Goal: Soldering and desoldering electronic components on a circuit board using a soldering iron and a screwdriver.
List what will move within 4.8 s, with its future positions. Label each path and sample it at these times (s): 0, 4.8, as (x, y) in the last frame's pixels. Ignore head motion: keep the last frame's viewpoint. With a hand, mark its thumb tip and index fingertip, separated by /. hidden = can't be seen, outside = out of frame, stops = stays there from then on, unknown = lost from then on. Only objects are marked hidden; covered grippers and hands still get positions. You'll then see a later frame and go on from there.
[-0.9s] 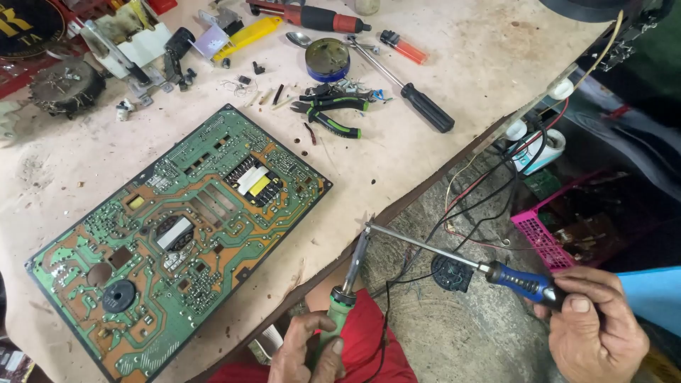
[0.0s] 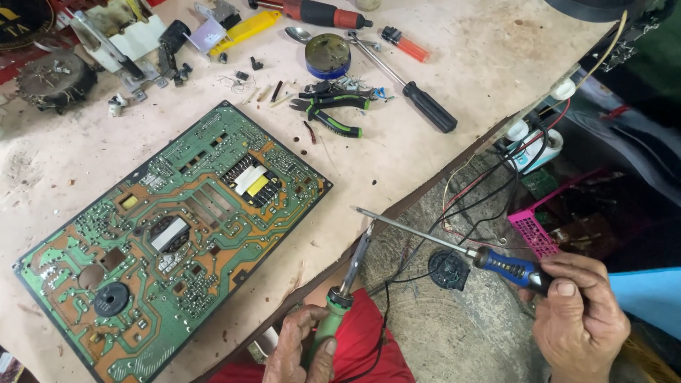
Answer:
blue-handled screwdriver: (473, 254) (516, 265)
right hand: (559, 280)/(546, 272) (635, 382)/(599, 258)

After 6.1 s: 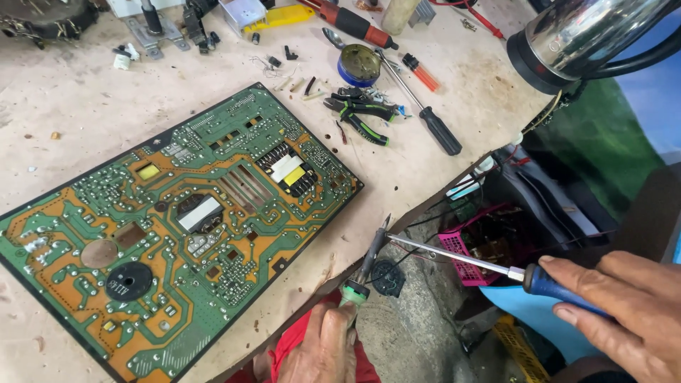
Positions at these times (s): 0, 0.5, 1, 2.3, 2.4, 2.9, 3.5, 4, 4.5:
blue-handled screwdriver: (517, 273) (592, 322) (520, 292) (518, 277) (522, 274) (519, 277) (506, 284) (502, 288) (515, 296)
left hand: (350, 333)/(353, 308) (353, 332)/(338, 300) (345, 324)/(358, 315) (340, 324)/(349, 315) (337, 325)/(345, 316) (342, 327)/(352, 318) (343, 325)/(353, 322) (338, 323)/(345, 322) (334, 324)/(343, 313)
right hand: (567, 310)/(545, 247) (592, 334)/(579, 299) (520, 315)/(519, 281) (539, 308)/(533, 282) (542, 304)/(540, 284) (535, 303)/(529, 263) (524, 310)/(512, 274) (519, 313)/(492, 274) (520, 311)/(493, 271)

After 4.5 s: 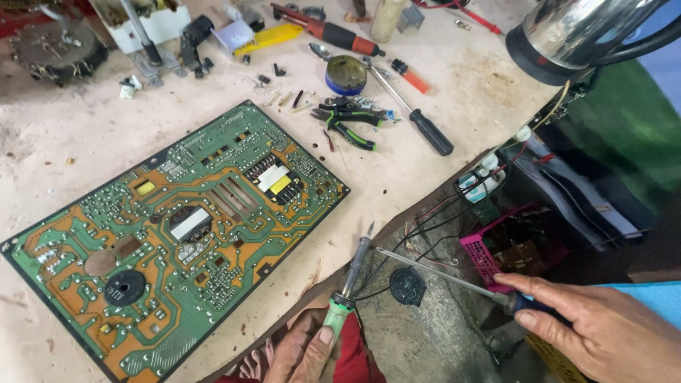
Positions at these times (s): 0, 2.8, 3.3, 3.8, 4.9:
green-handled soldering iron: (343, 301) (409, 314) (366, 320) (342, 325) (325, 329)
blue-handled screwdriver: (498, 297) (421, 112) stops
green and orange circuit board: (183, 234) (223, 223) (218, 213) (222, 212) (220, 218)
left hand: (328, 329)/(339, 318) (13, 251)/outside (1, 236)/outside (15, 231)/outside (14, 236)/outside
right hand: (522, 315)/(495, 273) (402, 310)/(399, 318) (391, 329)/(374, 349) (382, 342)/(360, 343) (367, 356)/(351, 327)

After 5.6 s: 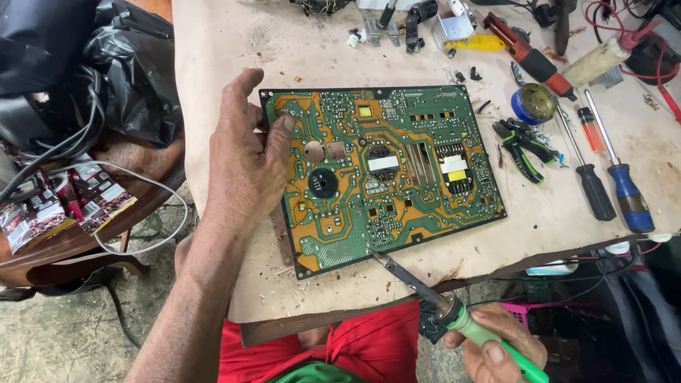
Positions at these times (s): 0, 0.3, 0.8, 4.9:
green-handled soldering iron: (450, 310) (452, 309) (453, 308) (433, 348)
left hand: (283, 118)/(261, 75) (284, 117)/(261, 75) (283, 117)/(260, 75) (282, 126)/(281, 93)
right hand: (491, 347)/(478, 320) (491, 345)/(479, 316) (491, 343)/(478, 313) (447, 373)/(427, 379)

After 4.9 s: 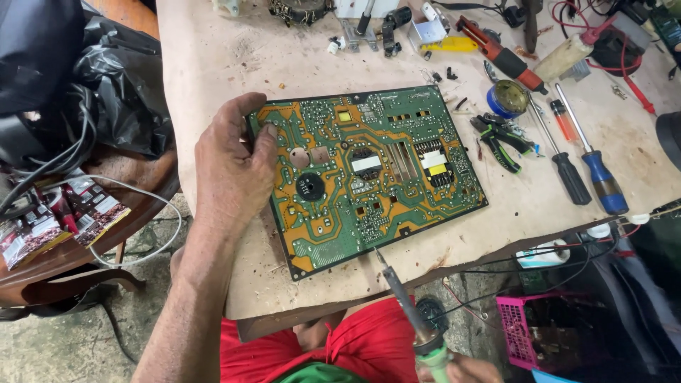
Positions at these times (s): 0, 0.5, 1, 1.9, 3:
green-handled soldering iron: (429, 342) (432, 314) (444, 289) (442, 269) (581, 293)
green and orange circuit board: (367, 176) (366, 177) (368, 174) (370, 173) (353, 179)
left hand: (265, 130)/(263, 100) (279, 130)/(257, 98) (280, 127)/(256, 94) (283, 125)/(259, 94) (273, 149)/(233, 104)
right hand: (443, 365)/(425, 373) (471, 343)/(457, 320) (488, 306)/(472, 285) (485, 271)/(462, 261) (630, 348)/(612, 315)

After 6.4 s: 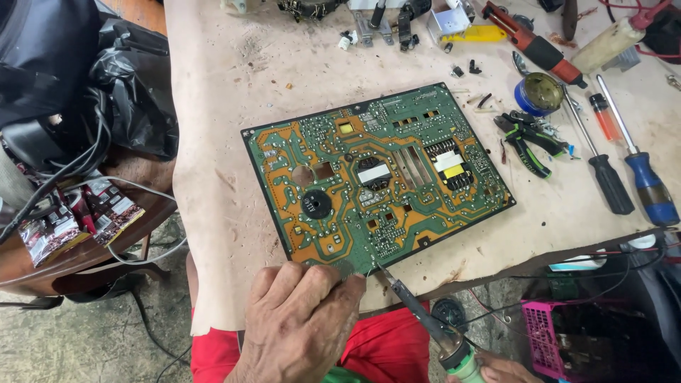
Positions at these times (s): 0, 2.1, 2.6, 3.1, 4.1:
green-handled soldering iron: (454, 350) (458, 337) (464, 327) stops
right hand: (486, 365)/(459, 354) (488, 352)/(458, 367) (506, 369)/(493, 343) unknown

